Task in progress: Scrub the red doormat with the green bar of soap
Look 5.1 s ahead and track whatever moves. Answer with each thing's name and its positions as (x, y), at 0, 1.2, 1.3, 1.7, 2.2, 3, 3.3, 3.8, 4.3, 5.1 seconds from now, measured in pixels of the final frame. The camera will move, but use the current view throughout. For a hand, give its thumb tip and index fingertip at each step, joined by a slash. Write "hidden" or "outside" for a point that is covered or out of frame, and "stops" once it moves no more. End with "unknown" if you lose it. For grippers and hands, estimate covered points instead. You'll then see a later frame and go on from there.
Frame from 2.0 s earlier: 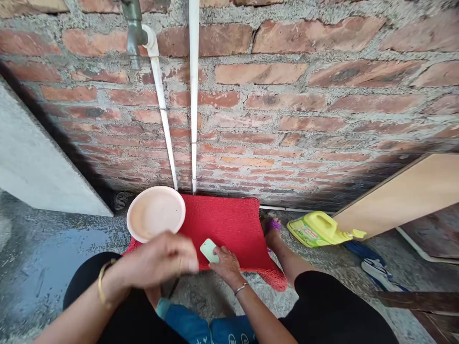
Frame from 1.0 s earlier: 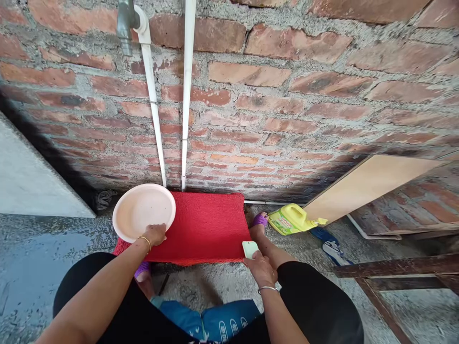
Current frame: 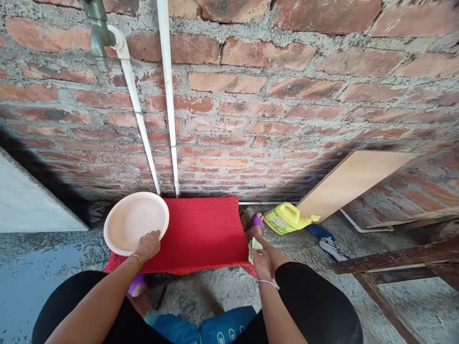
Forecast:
pale green soap bar: (255, 249) (177, 225) (181, 225) (220, 222) (203, 216) (203, 216) (197, 215) (211, 215) (172, 201) (203, 203)
right hand: (249, 244)/(249, 245) (178, 235)/(179, 227) (183, 234)/(184, 226) (215, 227)/(219, 224) (203, 224)/(205, 218) (201, 223)/(203, 218) (195, 222)/(197, 217) (205, 219)/(208, 217) (173, 208)/(173, 204) (202, 210)/(204, 205)

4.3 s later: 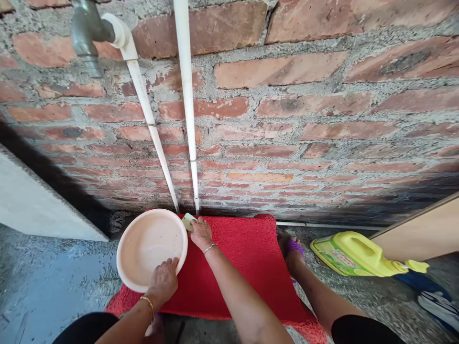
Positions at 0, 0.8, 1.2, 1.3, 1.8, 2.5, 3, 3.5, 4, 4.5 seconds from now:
pale green soap bar: (189, 222) (228, 227) (202, 232) (220, 231) (270, 240) (232, 241) (250, 250) (206, 257) (275, 264) (188, 277)
right hand: (190, 231)/(191, 225) (227, 237)/(229, 229) (204, 244)/(204, 234) (221, 243)/(222, 233) (262, 246)/(268, 242) (233, 255)/(233, 245) (245, 260)/(249, 252) (208, 272)/(207, 261) (266, 271)/(271, 267) (192, 295)/(192, 281)

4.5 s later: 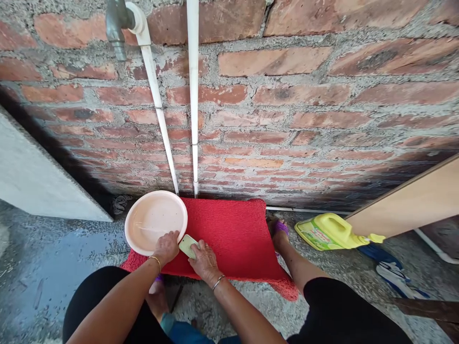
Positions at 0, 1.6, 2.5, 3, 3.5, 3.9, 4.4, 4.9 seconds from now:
pale green soap bar: (189, 247) hidden (242, 261) (256, 262) (271, 262) (194, 238) (200, 232) (216, 226)

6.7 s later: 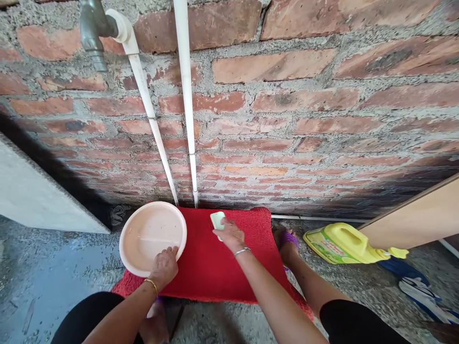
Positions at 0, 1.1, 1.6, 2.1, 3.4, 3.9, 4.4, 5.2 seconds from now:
pale green soap bar: (219, 223) hidden (197, 213) (270, 219) (273, 234) (189, 233) (259, 238) (187, 250)

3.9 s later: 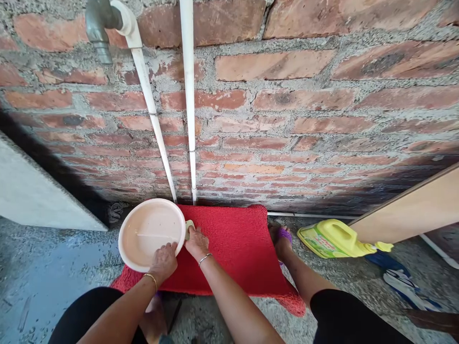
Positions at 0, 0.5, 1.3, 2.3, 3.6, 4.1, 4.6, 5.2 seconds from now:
pale green soap bar: (189, 229) (256, 234) (187, 245) (226, 260) (217, 275) (209, 285) (247, 273) (185, 249)
right hand: (183, 239)/(187, 232) (252, 241)/(256, 236) (181, 259)/(186, 248) (222, 268)/(227, 263) (217, 294)/(219, 280) (214, 305)/(211, 289) (234, 275)/(238, 274) (183, 257)/(182, 252)

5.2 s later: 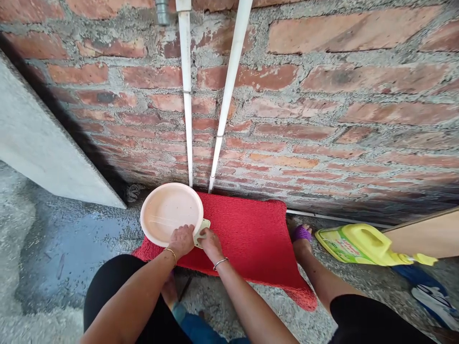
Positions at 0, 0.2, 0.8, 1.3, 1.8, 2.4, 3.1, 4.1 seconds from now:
pale green soap bar: (202, 233) (208, 233) (224, 234) (206, 219) (209, 212) (218, 205) (302, 230) hidden
left hand: (189, 236)/(191, 231) (189, 237)/(191, 230) (229, 246)/(216, 229) (214, 226)/(204, 217) (217, 217)/(206, 209) (227, 211)/(216, 204) (304, 240)/(291, 222) unknown
right hand: (199, 240)/(198, 235) (211, 242)/(209, 237) (273, 246)/(266, 243) (282, 265)/(269, 261) (283, 266)/(271, 263) (284, 273)/(269, 266) (299, 276)/(286, 271) (310, 268)/(293, 262)

